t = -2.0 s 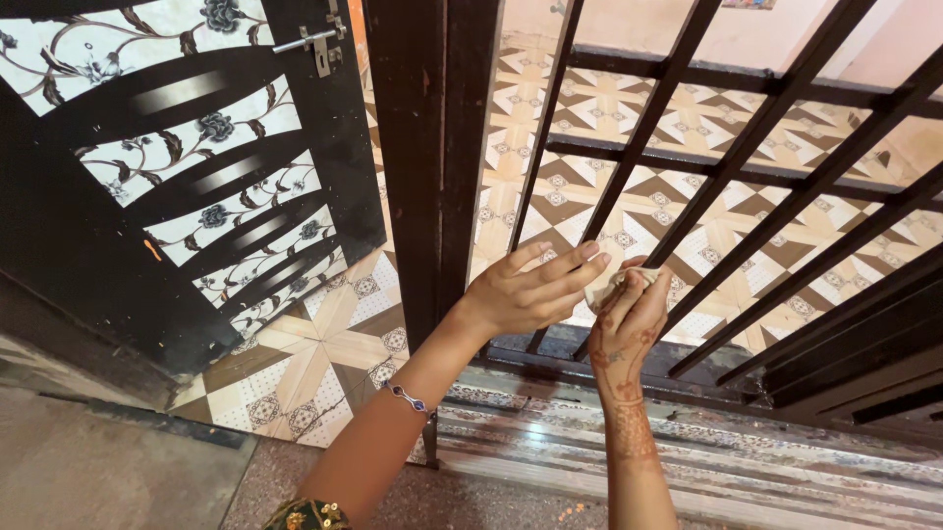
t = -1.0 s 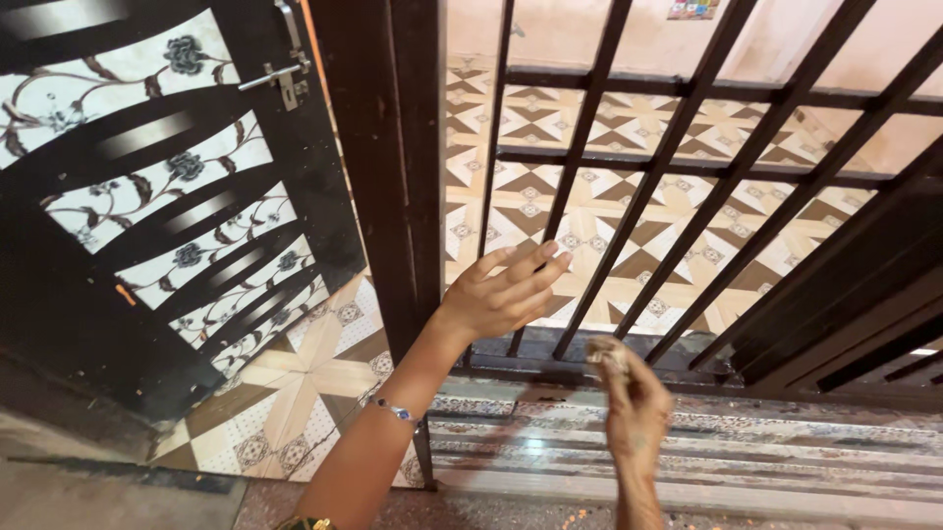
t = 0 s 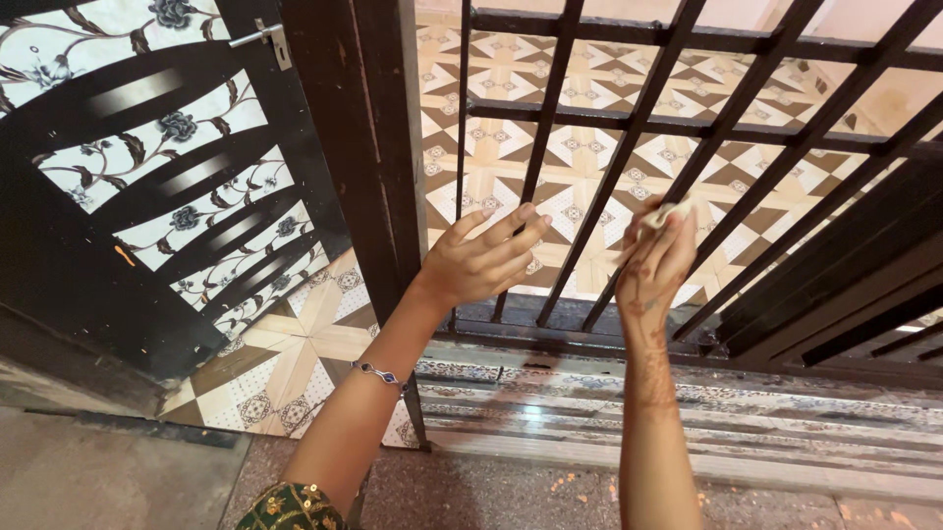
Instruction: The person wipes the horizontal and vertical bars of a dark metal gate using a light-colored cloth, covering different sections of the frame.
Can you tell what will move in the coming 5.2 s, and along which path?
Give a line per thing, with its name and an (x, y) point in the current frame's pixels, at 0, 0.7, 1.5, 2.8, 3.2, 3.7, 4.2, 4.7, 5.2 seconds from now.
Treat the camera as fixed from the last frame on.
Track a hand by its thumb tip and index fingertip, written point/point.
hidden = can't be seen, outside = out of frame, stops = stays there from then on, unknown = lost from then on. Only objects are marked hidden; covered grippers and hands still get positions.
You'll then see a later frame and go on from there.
light-colored cloth: (666, 215) (602, 297) (763, 175) (614, 320) (770, 309) (817, 191) (784, 222) (718, 282) (689, 357)
left hand: (534, 260)/(531, 244) (531, 258)/(523, 248) (652, 250)/(651, 232) (625, 248)/(619, 236) (627, 252)/(623, 243) (623, 245)/(618, 245) (624, 243)/(617, 242) (627, 241)/(628, 229) (619, 248)/(619, 235)
right hand: (680, 215)/(645, 206) (600, 299)/(599, 287) (788, 174)/(766, 171) (617, 317)/(617, 310) (765, 317)/(789, 300) (816, 172)/(790, 175) (783, 198)/(744, 234) (714, 261)/(694, 279) (717, 348)/(732, 343)

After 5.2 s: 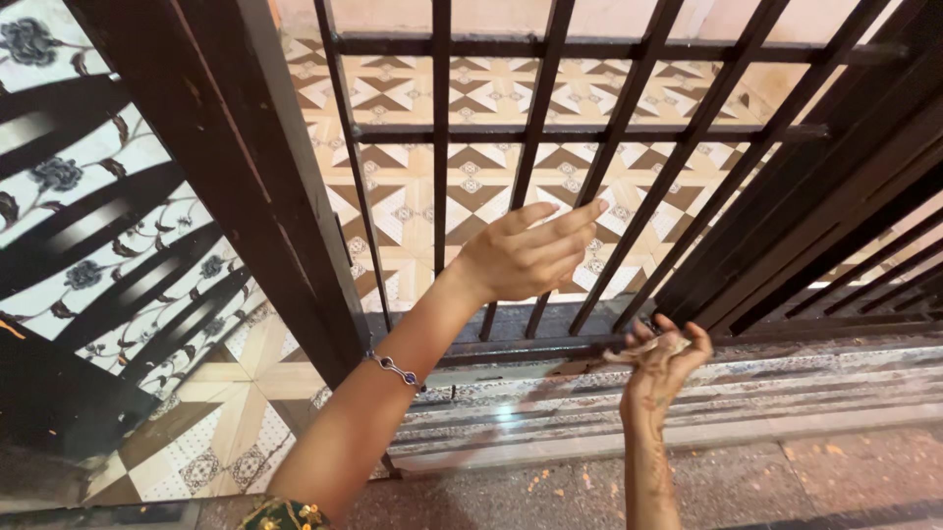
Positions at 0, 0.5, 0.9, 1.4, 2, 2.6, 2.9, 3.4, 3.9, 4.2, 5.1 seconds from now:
light-colored cloth: (653, 347) (797, 178) (712, 249) (668, 301) (700, 381) (785, 187) (707, 267) (626, 348) (741, 328) (926, 206) (767, 276)
left hand: (579, 252)/(577, 240) (572, 246)/(564, 244) (569, 242)/(560, 240) (577, 235)/(562, 235) (575, 232)/(563, 233) (744, 222)/(768, 166) (710, 203)/(725, 159) (669, 205)/(713, 174) (664, 195)/(707, 166) (722, 213)/(769, 188) (884, 208)/(860, 173)
right hand: (678, 336)/(690, 328) (780, 166)/(839, 137) (705, 237)/(704, 232) (661, 299)/(662, 296) (710, 385)/(712, 385) (779, 195)/(778, 184) (696, 275)/(695, 261) (635, 356)/(620, 347) (748, 345)/(743, 332) (928, 216)/(939, 199) (747, 268)/(765, 252)

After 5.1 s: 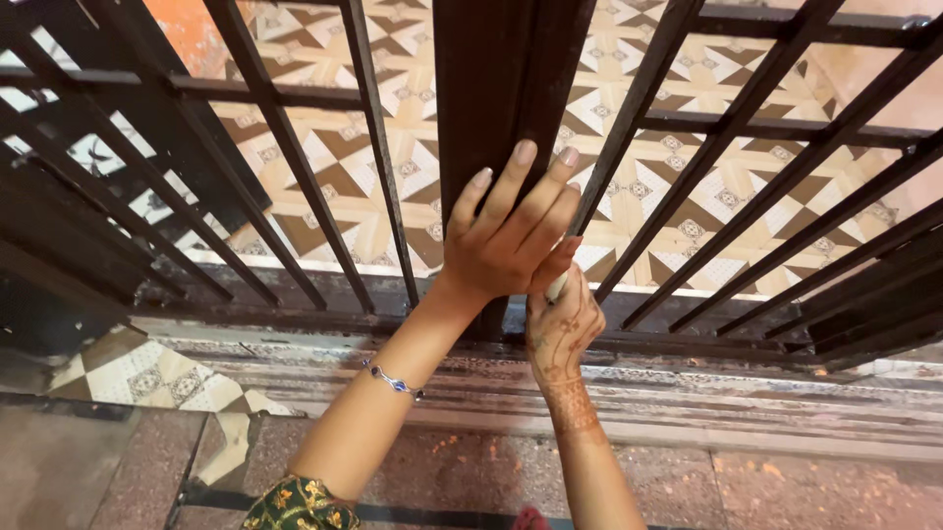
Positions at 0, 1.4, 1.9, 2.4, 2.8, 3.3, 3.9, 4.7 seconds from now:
light-colored cloth: (557, 286) (519, 318) (499, 293) (518, 285) (509, 325) (525, 297) (536, 323) (545, 325)
left hand: (574, 232)/(572, 182) (577, 218)/(576, 192) (531, 194)/(522, 162) unknown
right hand: (537, 274)/(562, 257) (524, 337)/(523, 320) (530, 314)/(511, 294) (528, 320)/(527, 294) (532, 358)/(522, 319) (532, 331)/(531, 318) (540, 344)/(537, 335) (550, 353)/(555, 318)

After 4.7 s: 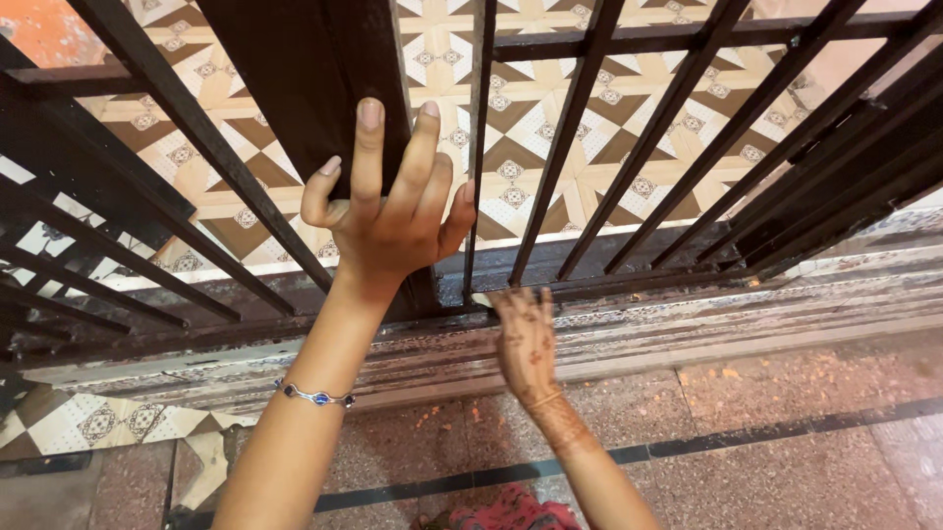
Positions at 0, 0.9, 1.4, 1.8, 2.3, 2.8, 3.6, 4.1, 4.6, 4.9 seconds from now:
light-colored cloth: (485, 300) (474, 279) (469, 304) (655, 247) (574, 140) (605, 55) (527, 249) (702, 113) (652, 128) (615, 195)
left hand: (455, 181)/(432, 160) (452, 184)/(431, 157) (515, 196)/(444, 135) (529, 180)/(475, 137) (521, 174)/(474, 133) (517, 170)/(475, 130) (504, 170)/(477, 127) (509, 169)/(491, 130) (602, 130)/(596, 83) (579, 122)/(619, 72)
right hand: (494, 326)/(493, 292) (487, 312)/(472, 284) (497, 324)/(472, 301) (643, 254)/(629, 240) (565, 158)/(573, 135) (650, 72)/(582, 64) (542, 246)/(528, 248) (706, 169)/(675, 116) (661, 122)/(634, 124) (608, 187)/(600, 201)

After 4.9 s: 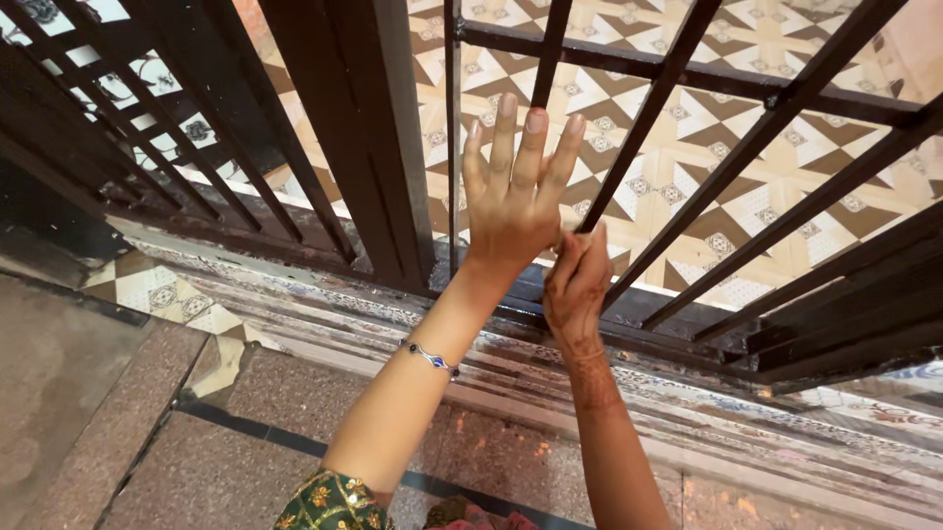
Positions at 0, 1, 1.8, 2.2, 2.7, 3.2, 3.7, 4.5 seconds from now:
light-colored cloth: (579, 240) (743, 173) (597, 305) (705, 186) (609, 299) (630, 352) (609, 330) (578, 291)
left hand: (544, 155)/(577, 117) (547, 166)/(597, 126) (601, 201)/(603, 131) (619, 208)/(590, 135) (619, 207)/(579, 150) (601, 194)/(576, 156) (590, 187)/(578, 161) (580, 175)/(569, 157)
right hand: (572, 230)/(565, 241) (725, 145)/(710, 135) (607, 270)/(599, 278) (716, 185)/(665, 199) (640, 273)/(610, 286) (619, 327)/(616, 314) (607, 333)/(604, 320) (585, 346)/(573, 305)

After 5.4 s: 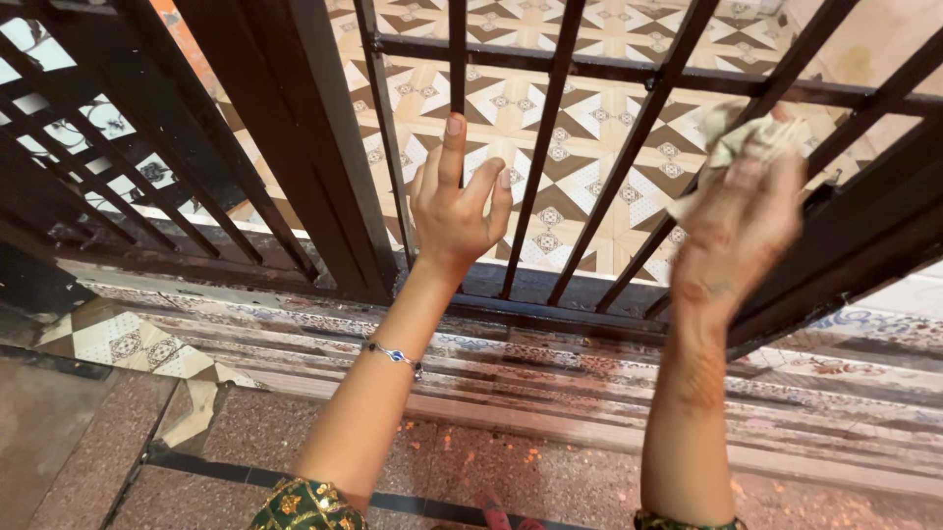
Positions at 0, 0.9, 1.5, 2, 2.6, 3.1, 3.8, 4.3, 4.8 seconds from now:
light-colored cloth: (748, 144) (634, 269) (629, 295) (835, 254) (738, 207) (679, 274) (892, 291) (889, 199) (901, 194)
right hand: (762, 174)/(744, 147) (644, 253)/(624, 261) (634, 295)/(624, 300) (824, 266)/(831, 239) (759, 198)/(757, 189) (694, 259)/(681, 267) (878, 348)/(898, 329) (845, 224)/(887, 195) (891, 184)/(883, 182)

